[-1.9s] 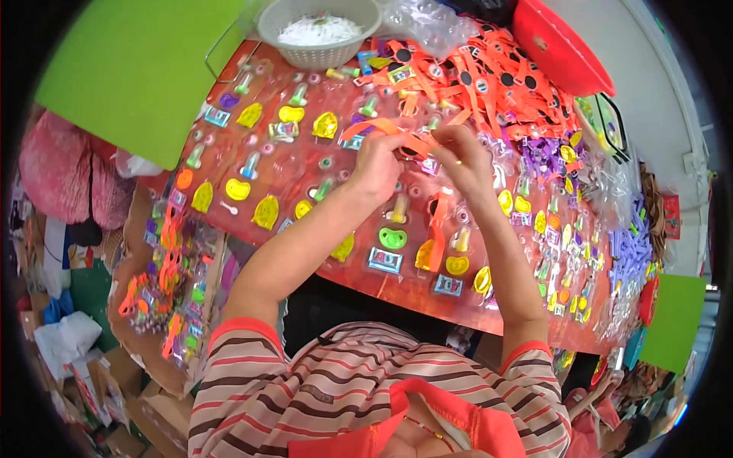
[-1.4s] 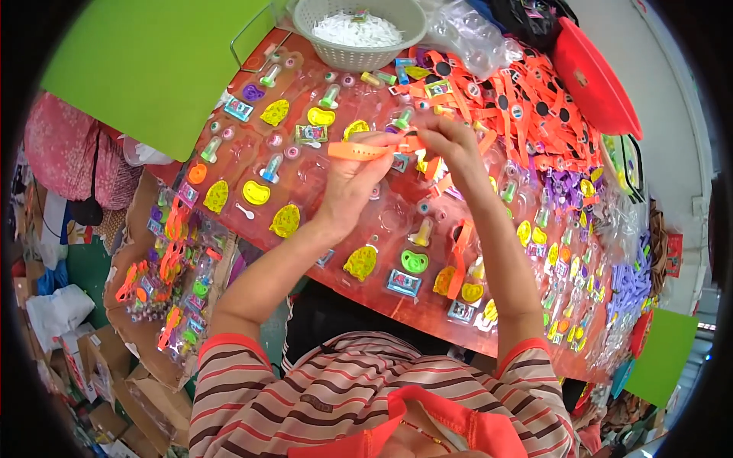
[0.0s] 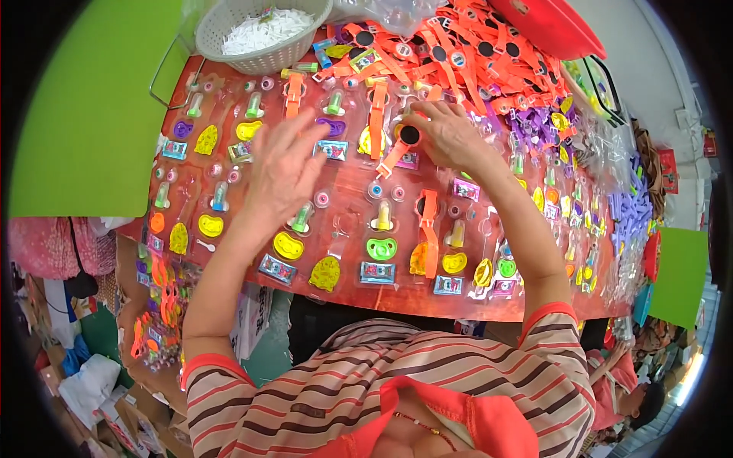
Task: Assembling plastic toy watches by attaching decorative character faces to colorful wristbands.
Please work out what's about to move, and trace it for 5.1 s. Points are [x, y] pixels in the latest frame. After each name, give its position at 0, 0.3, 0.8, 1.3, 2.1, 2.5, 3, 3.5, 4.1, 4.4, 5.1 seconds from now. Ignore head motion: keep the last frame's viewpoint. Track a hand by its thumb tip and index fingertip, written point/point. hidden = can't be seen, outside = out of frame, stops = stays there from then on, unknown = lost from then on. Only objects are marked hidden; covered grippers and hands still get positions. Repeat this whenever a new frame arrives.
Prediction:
orange toy watch: [409, 135] [422, 131] [402, 198] [402, 252] [431, 247] [411, 235] [281, 214] [219, 110] [222, 104] stops
left hand: [320, 156]/[322, 131] [408, 216]/[414, 189] [389, 170]/[398, 169] [388, 200]/[399, 198] [418, 248]/[429, 232] [392, 223]/[402, 205] [247, 169]/[281, 153] [219, 133]/[201, 105] [222, 137]/[219, 125] [217, 134]/[207, 112] [226, 129]/[216, 104]
right hand: [430, 138]/[408, 121] [436, 140]/[435, 121] [443, 235]/[427, 215] [410, 262]/[400, 256] [461, 219]/[441, 223] [460, 196]/[443, 198] [321, 260]/[314, 249] [221, 90]/[229, 85] [230, 87]/[240, 83] [228, 86]/[233, 77] [319, 71]/[319, 63]

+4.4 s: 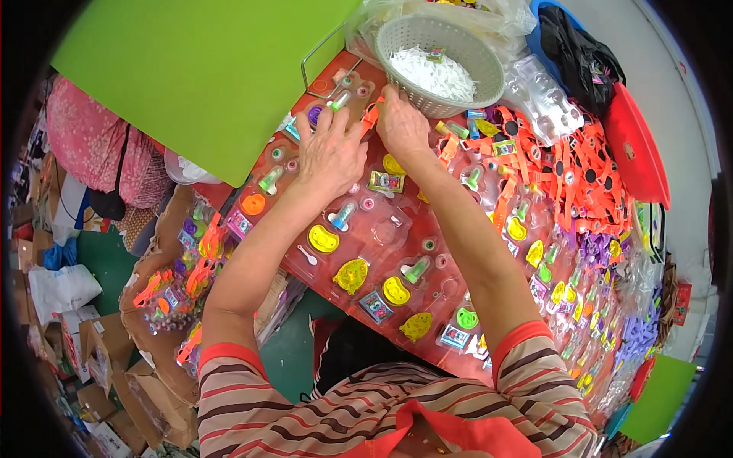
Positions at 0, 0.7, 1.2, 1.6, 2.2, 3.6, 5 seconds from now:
orange toy watch: hidden hidden [561, 152] [579, 184] [503, 330] [526, 350] [546, 373]
left hand: [361, 148]/[360, 120] [363, 145]/[360, 114] [395, 162]/[402, 135] [507, 249]/[516, 219] [502, 284]/[510, 280] [508, 333]/[528, 319] [530, 344]/[539, 330]
right hand: [383, 105]/[390, 98] [476, 142]/[480, 136] [537, 158]/[539, 155] [576, 182]/[578, 185] [493, 339]/[494, 330] [524, 341]/[518, 336] [542, 365]/[545, 364]

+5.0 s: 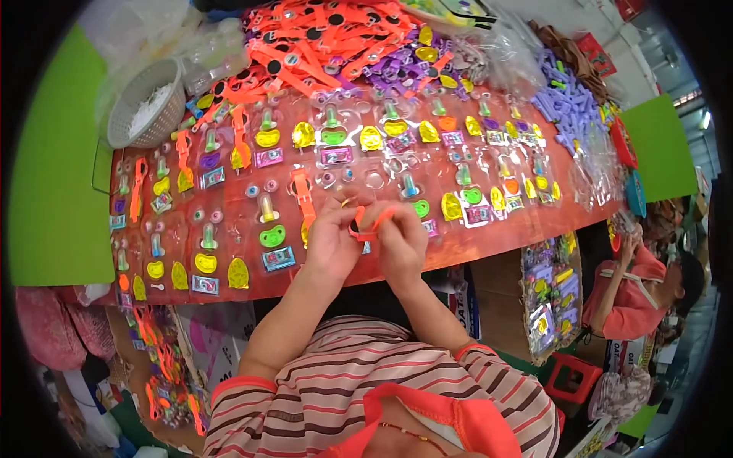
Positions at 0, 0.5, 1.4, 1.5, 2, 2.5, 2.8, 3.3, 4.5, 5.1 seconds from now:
orange toy watch: [366, 223] [373, 181] [364, 111] [364, 109] stops
purple toy watch: hidden hidden hidden hidden hidden [376, 157] [398, 202] [438, 227] [428, 281] [405, 290]
left hand: [355, 210]/[355, 190] [374, 146]/[361, 111] [376, 156]/[373, 134] [375, 158]/[371, 134] [370, 140]/[380, 113] [376, 152]/[390, 144] [350, 189]/[387, 185] [343, 240]/[352, 225] [385, 254]/[391, 229] [382, 268]/[384, 226]
right hand: [380, 218]/[378, 215] [380, 177]/[379, 156] [364, 105]/[366, 96] [364, 104]/[363, 96] [442, 70]/[440, 70] [427, 156]/[413, 150] [449, 157]/[438, 154] [491, 204]/[481, 199] [458, 273]/[452, 270] [416, 274]/[414, 282]

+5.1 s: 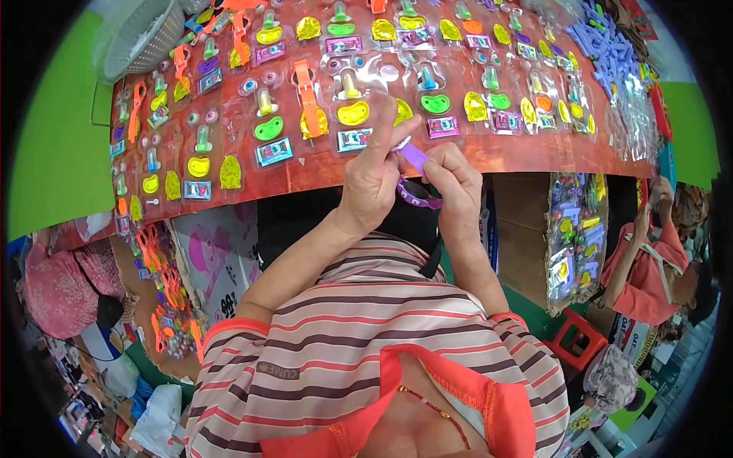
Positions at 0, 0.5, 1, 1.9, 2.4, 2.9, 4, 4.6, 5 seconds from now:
purple toy watch: [415, 183] [409, 168] [428, 134] [413, 109] [401, 95] [465, 18] [456, 13] stops
left hand: [389, 158]/[390, 99] [399, 156]/[382, 92] [422, 149]/[415, 97] [396, 107]/[391, 93] [398, 47]/[414, 47] [474, 32]/[461, 14] [454, 55]/[454, 28] outside [437, 1]/[452, 3]
right hand: [429, 165]/[427, 176] [418, 149]/[416, 157] [413, 137]/[430, 126] [485, 125]/[477, 126] [434, 156]/[413, 153] [464, 0]/outside outside outside [457, 40]/[455, 29]

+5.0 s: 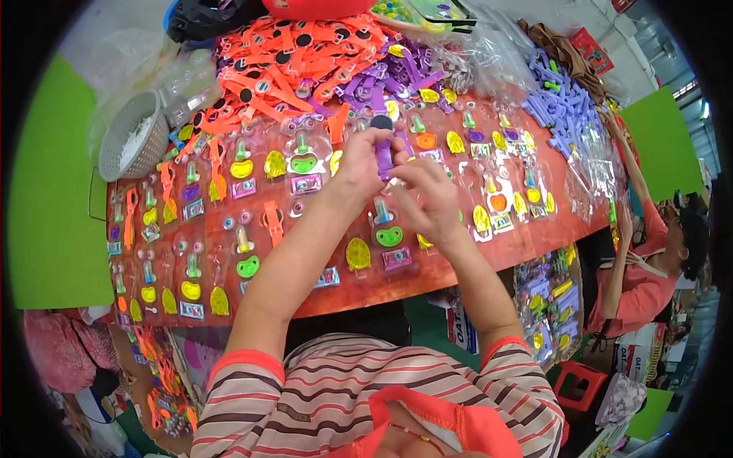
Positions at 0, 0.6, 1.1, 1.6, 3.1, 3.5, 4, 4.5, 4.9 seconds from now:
purple toy watch: [381, 125] [417, 242] [394, 285] [392, 285] [449, 239] [447, 200] [454, 163] [449, 104] [445, 105]
left hand: [387, 131]/[403, 128] [358, 241]/[396, 233] [376, 251]/[388, 234] [376, 263]/[395, 234] [436, 226]/[448, 212] [425, 186]/[429, 178] [436, 132]/[446, 135] [435, 131]/[440, 120] [434, 127]/[440, 108]
right hand: [403, 180]/[400, 169] [461, 202]/[447, 194] [406, 265]/[402, 272] [404, 266]/[403, 277] [462, 222]/[462, 213] [467, 223]/[462, 224] [458, 190]/[472, 154] [446, 121]/[453, 112] [447, 124]/[450, 120]

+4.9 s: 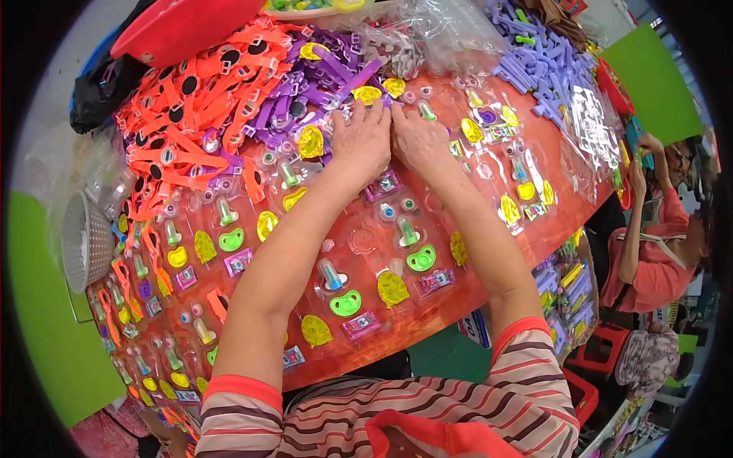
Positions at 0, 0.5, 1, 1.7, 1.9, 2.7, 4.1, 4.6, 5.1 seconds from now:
purple toy watch: [387, 106] [393, 118] [400, 133] stops
purple toy watch: hidden [341, 70] [380, 97] [352, 287] [376, 311] [393, 311] [464, 242] [452, 202] [461, 160]
left hand: [382, 136]/[385, 108] [390, 139]/[389, 115] [384, 122]/[379, 98] [346, 240]/[354, 222] [354, 264]/[369, 239] [381, 284]/[400, 254] [428, 208]/[439, 182] [434, 181]/[444, 174] [453, 140]/[458, 131]
right hand: [399, 127]/[402, 119] [352, 94]/[350, 87] [393, 83]/[393, 79] [369, 316]/[359, 308] [384, 292]/[373, 297] [401, 286]/[396, 297] [519, 209]/[509, 217] [518, 211]/[510, 214] [464, 182]/[476, 148]

